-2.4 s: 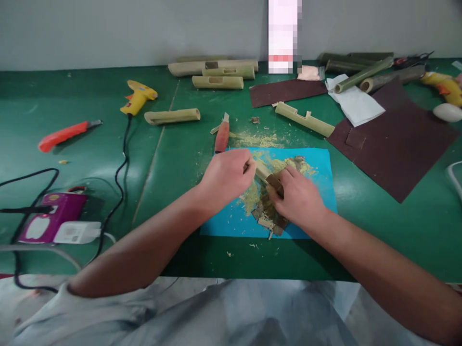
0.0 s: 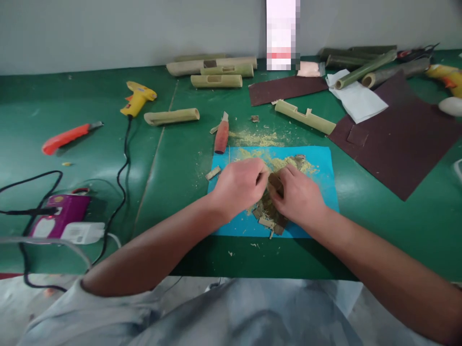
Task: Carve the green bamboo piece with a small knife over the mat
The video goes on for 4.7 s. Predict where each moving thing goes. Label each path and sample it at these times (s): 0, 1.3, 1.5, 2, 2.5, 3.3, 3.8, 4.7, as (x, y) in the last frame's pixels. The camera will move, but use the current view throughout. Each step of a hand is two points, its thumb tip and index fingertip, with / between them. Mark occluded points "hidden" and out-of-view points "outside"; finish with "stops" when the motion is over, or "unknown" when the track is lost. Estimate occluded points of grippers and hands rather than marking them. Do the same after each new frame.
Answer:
short green bamboo piece: (270, 176) (275, 178) (272, 177) (276, 176) (271, 178) (273, 175) (271, 180) (271, 187)
small dark knife: (259, 178) (265, 178) (259, 180) (267, 171) (258, 179) (264, 172) (259, 164) (258, 161)
small brown sandpaper piece: (276, 182) (280, 182) (277, 182) (280, 182) (276, 182) (279, 182) (278, 184) (287, 186)
left hand: (265, 172)/(263, 180) (266, 175)/(265, 183) (266, 173)/(263, 182) (266, 169)/(264, 178) (264, 172)/(262, 181) (265, 168)/(263, 179) (265, 160)/(261, 170) (273, 160)/(271, 166)
right hand: (274, 183)/(277, 185) (275, 182)/(278, 186) (274, 183)/(278, 186) (275, 183)/(278, 187) (273, 184)/(278, 187) (275, 183)/(278, 187) (275, 185)/(276, 186) (287, 190)/(282, 183)

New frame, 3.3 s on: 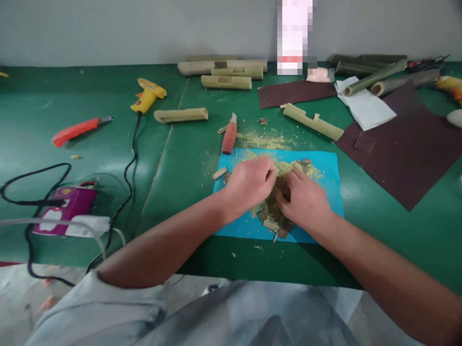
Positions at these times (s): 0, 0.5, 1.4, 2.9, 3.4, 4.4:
short green bamboo piece: (278, 179) (276, 183) (275, 190) (273, 189) (273, 190) (274, 178)
small dark knife: (269, 175) (265, 167) (265, 164) (259, 160) (251, 158) (255, 183)
small brown sandpaper piece: (283, 185) (282, 188) (291, 190) (289, 189) stops
left hand: (270, 172)/(267, 182) (271, 163)/(267, 173) (280, 164)/(276, 170) (272, 159)/(272, 162) (263, 156)/(266, 156) (264, 179)/(265, 176)
right hand: (279, 187)/(282, 190) (279, 188)/(280, 189) (291, 194)/(287, 187) (277, 193)/(283, 186) (280, 193)/(282, 186) (283, 190)/(280, 183)

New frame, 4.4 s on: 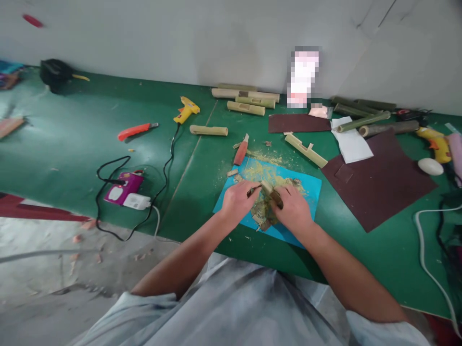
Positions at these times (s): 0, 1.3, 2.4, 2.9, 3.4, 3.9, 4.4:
small dark knife: (253, 190) (265, 188) (266, 189) (262, 197) (263, 189) (262, 193) (266, 190)
left hand: (260, 188)/(261, 186) (266, 185)/(262, 192) stops

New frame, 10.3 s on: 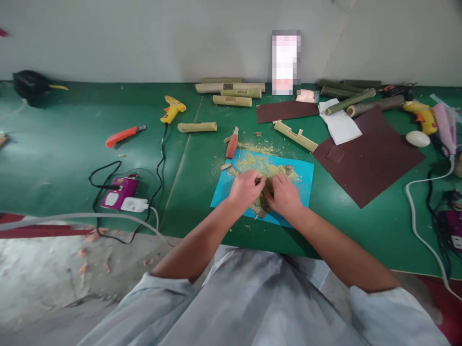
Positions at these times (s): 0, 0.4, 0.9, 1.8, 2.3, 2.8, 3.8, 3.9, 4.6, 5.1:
small dark knife: (258, 181) (257, 180) (251, 184) (258, 140) (252, 169) (255, 171) (253, 170) (251, 171) (251, 172) (253, 178)
left hand: (260, 179)/(259, 185) (260, 179)/(257, 186) (258, 180)/(257, 186) (267, 138)/(267, 139) (258, 167)/(261, 165) (260, 170)/(264, 167) (259, 170)/(262, 167) (259, 171)/(261, 170) (258, 173)/(260, 173) (261, 180)/(263, 179)
right hand: (266, 187)/(267, 189) (266, 186)/(267, 188) (267, 184)/(267, 185) (268, 185)/(269, 183) stops

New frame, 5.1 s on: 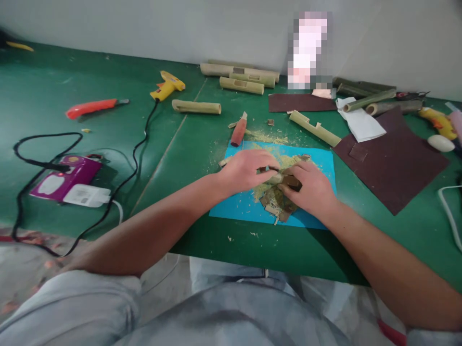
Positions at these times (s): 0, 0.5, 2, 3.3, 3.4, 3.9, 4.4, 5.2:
left hand: (277, 172)/(278, 172) (274, 174)/(279, 172) (269, 163)/(269, 169) (267, 161)/(266, 169) (267, 161)/(265, 169) (267, 164)/(266, 171) stops

